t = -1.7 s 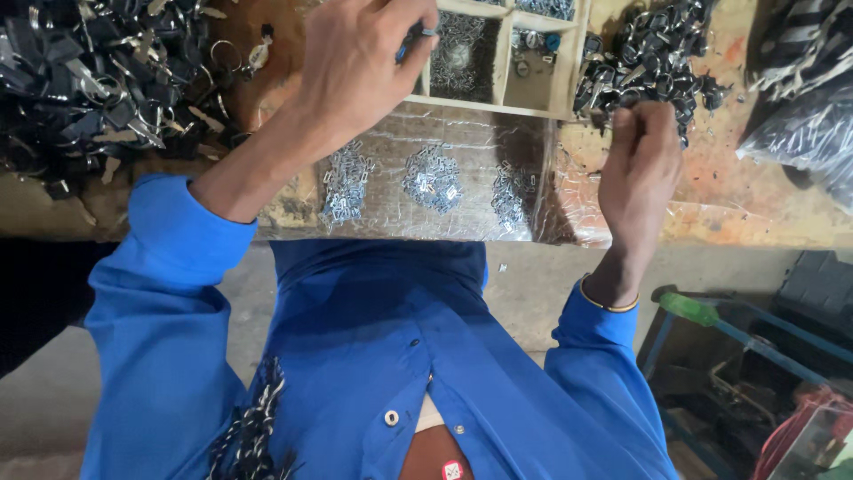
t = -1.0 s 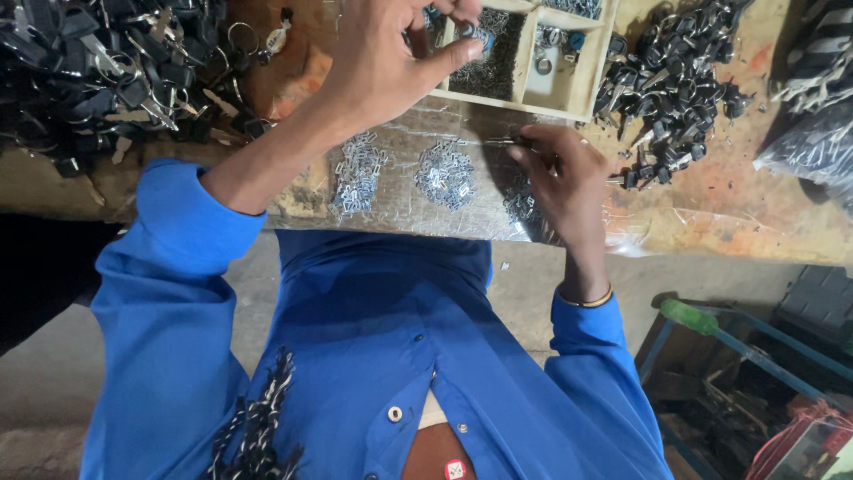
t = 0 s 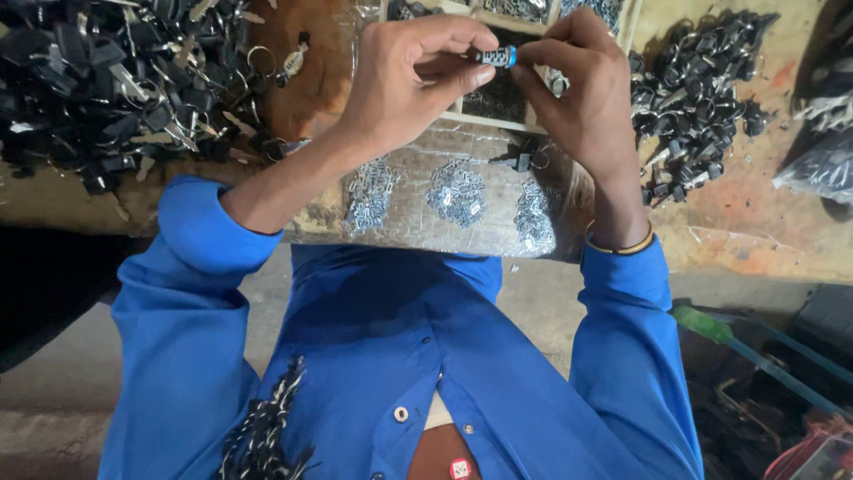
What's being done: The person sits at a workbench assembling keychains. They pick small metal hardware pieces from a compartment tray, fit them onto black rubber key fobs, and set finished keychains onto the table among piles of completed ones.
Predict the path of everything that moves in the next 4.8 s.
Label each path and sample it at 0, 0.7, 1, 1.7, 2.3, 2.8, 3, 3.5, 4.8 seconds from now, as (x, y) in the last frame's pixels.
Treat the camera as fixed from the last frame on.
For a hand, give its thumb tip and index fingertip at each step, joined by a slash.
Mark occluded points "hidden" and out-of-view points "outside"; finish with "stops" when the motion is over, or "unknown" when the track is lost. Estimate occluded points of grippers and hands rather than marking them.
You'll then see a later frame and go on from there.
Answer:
metal lock cylinder with blue end: (497, 57) (500, 49) (497, 50) (497, 51) (501, 53) (497, 57) (506, 42) (505, 47) (498, 54)
right hand: (523, 76)/(526, 62) (523, 54)/(520, 40) (511, 50)/(511, 38) (507, 55)/(510, 42) (512, 52)/(516, 44) (506, 60)/(510, 46) (517, 46)/(526, 25) (529, 35)/(534, 24) (510, 46)/(559, 0)

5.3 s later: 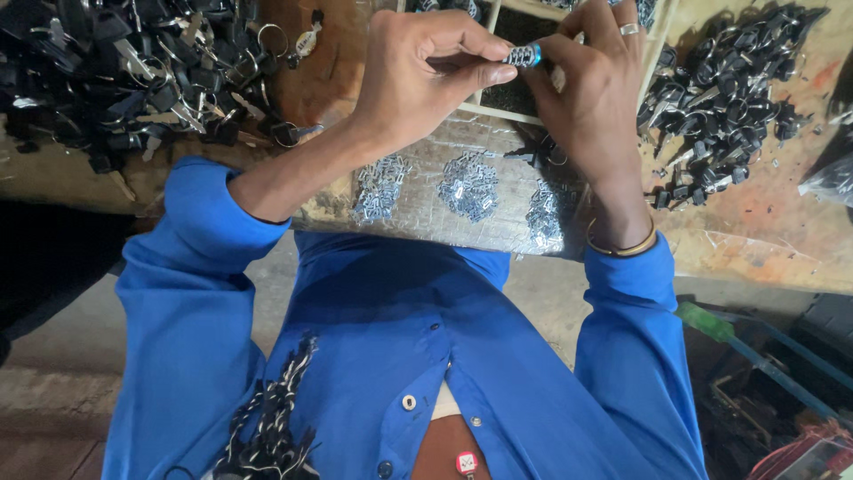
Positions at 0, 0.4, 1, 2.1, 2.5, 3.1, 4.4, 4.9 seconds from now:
metal lock cylinder with blue end: (522, 56) (523, 53) (524, 56) (520, 59) (518, 71) (525, 76) (419, 284) (428, 273)
left hand: (508, 67)/(502, 52) (509, 67)/(501, 52) (510, 70)/(501, 56) (514, 71)/(506, 56) (512, 81)/(507, 67) (508, 87)/(505, 73) (413, 292)/(410, 276) (421, 286)/(417, 271)
right hand: (539, 72)/(542, 50) (529, 73)/(533, 54) (549, 44)/(556, 45) (538, 47)/(549, 54) (541, 77)/(537, 59) (557, 53)/(564, 45) (459, 285)/(468, 274) (449, 288)/(450, 279)

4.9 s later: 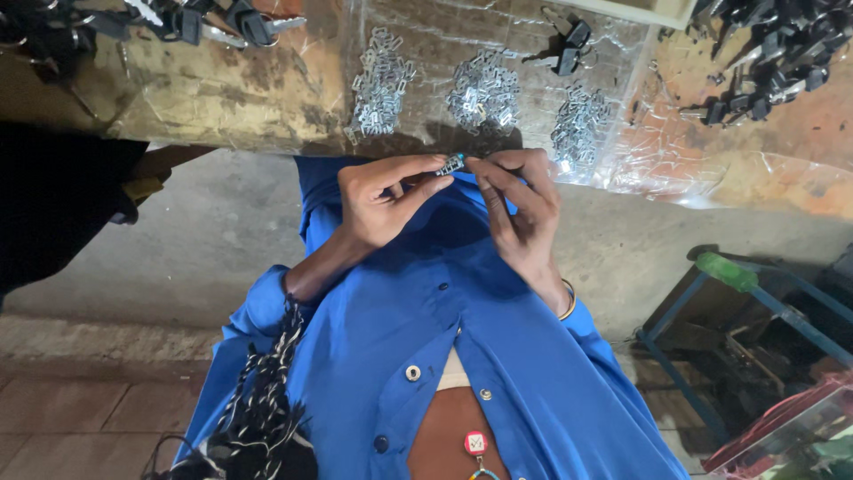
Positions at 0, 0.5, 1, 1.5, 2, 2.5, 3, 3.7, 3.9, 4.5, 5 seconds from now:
metal lock cylinder with blue end: (450, 164) (455, 168) (447, 166) (443, 165) (444, 164) (443, 164) (442, 164) (447, 161) (423, 160) (376, 149) (432, 167)
left hand: (442, 182)/(437, 160) (443, 184)/(441, 166) (441, 184)/(432, 163) (439, 181)/(429, 161) (439, 180)/(430, 160) (438, 180)/(428, 160) (438, 180)/(428, 160) (430, 177)/(429, 159) (408, 176)/(406, 158) (367, 169)/(359, 152) (420, 183)/(416, 165)
right hand: (478, 177)/(479, 163) (474, 182)/(477, 167) (518, 167)/(546, 147) (541, 162)/(552, 156) (538, 162)/(548, 160) (532, 174)/(549, 162) (509, 184)/(519, 180) (450, 176)/(465, 166) (433, 175)/(436, 157) (404, 172)/(409, 129) (458, 172)/(458, 163)

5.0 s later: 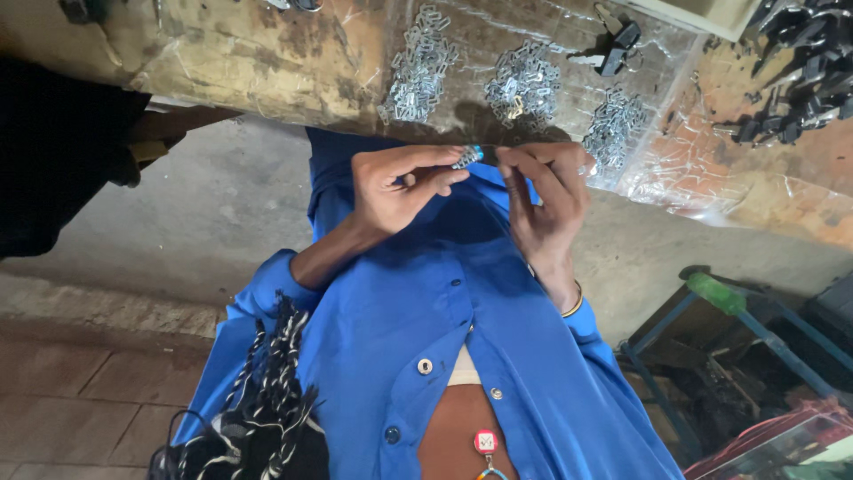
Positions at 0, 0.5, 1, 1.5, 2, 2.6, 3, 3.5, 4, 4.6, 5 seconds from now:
metal lock cylinder with blue end: (468, 157) (479, 161) (479, 164) (466, 158) (470, 157) (484, 172) (470, 162) (473, 163) (477, 173) (469, 158) (481, 161)
left hand: (452, 173)/(452, 153) (459, 175)/(463, 156) (460, 182)/(465, 166) (450, 173)/(449, 152) (456, 172)/(454, 152) (465, 188)/(469, 175) (452, 174)/(455, 161) (456, 178)/(457, 160) (460, 185)/(463, 170) (458, 174)/(454, 154) (453, 177)/(463, 166)
right hand: (496, 165)/(499, 156) (491, 175)/(514, 150) (481, 182)/(495, 168) (493, 179)/(512, 153) (505, 178)/(512, 175) (491, 192)/(499, 178) (535, 190)/(540, 180) (480, 180)/(493, 165) (547, 173)/(567, 160) (478, 182)/(484, 174) (477, 181)/(495, 174)

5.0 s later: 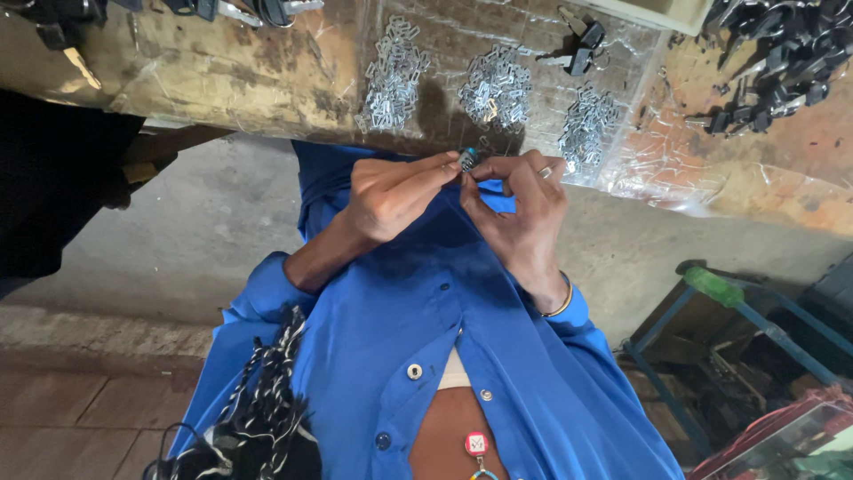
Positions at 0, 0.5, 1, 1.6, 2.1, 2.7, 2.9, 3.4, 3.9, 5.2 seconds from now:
metal lock cylinder with blue end: (468, 160) (473, 187) (469, 148) (459, 144) (459, 141) (456, 136) (457, 139) (466, 154) (575, 311) hidden
black-headed keys on a ring: (581, 49) (581, 49) (635, 129) (588, 152) (543, 144) (520, 152) (518, 151) (489, 160) (610, 288) hidden
left hand: (441, 178)/(450, 166) (466, 192)/(475, 173) (465, 157)/(467, 132) (455, 149)/(454, 129) (453, 143)/(456, 124) (449, 137)/(452, 118) (454, 142)/(453, 125) (459, 149)/(457, 133) (452, 267)/(464, 180) unknown
right hand: (465, 180)/(482, 172) (514, 150)/(530, 132) (654, 113)/(659, 119) (541, 137)/(570, 103) (544, 163)/(567, 120) (532, 147)/(537, 123) (528, 144)/(537, 123) (507, 156)/(513, 140) (671, 135)/(672, 132) (755, 42)/(767, 25)

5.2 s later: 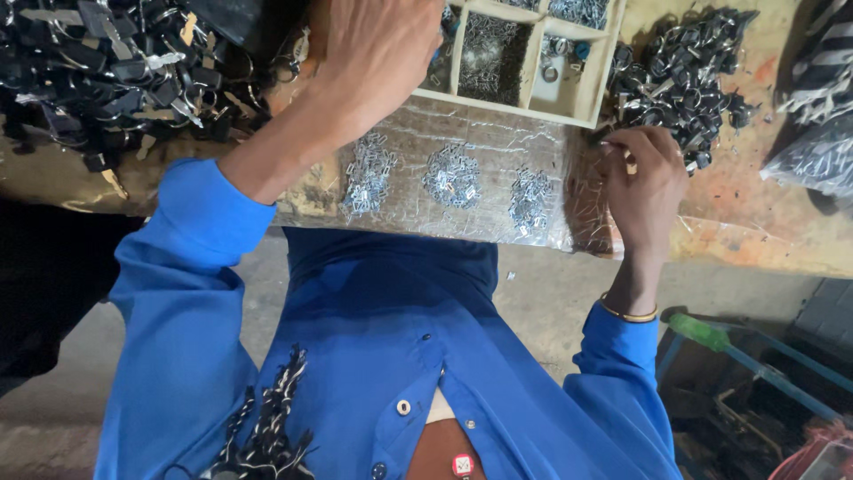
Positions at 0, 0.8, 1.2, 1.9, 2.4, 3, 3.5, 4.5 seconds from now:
metal lock cylinder with blue end: hidden (477, 2) (467, 2) outside outside outside outside outside
black-headed keys on a ring: (621, 151) (535, 128) (540, 107) (548, 71) stops
right hand: (615, 148)/(618, 139) (535, 136)/(542, 120) (492, 62)/(496, 44) outside outside outside outside outside

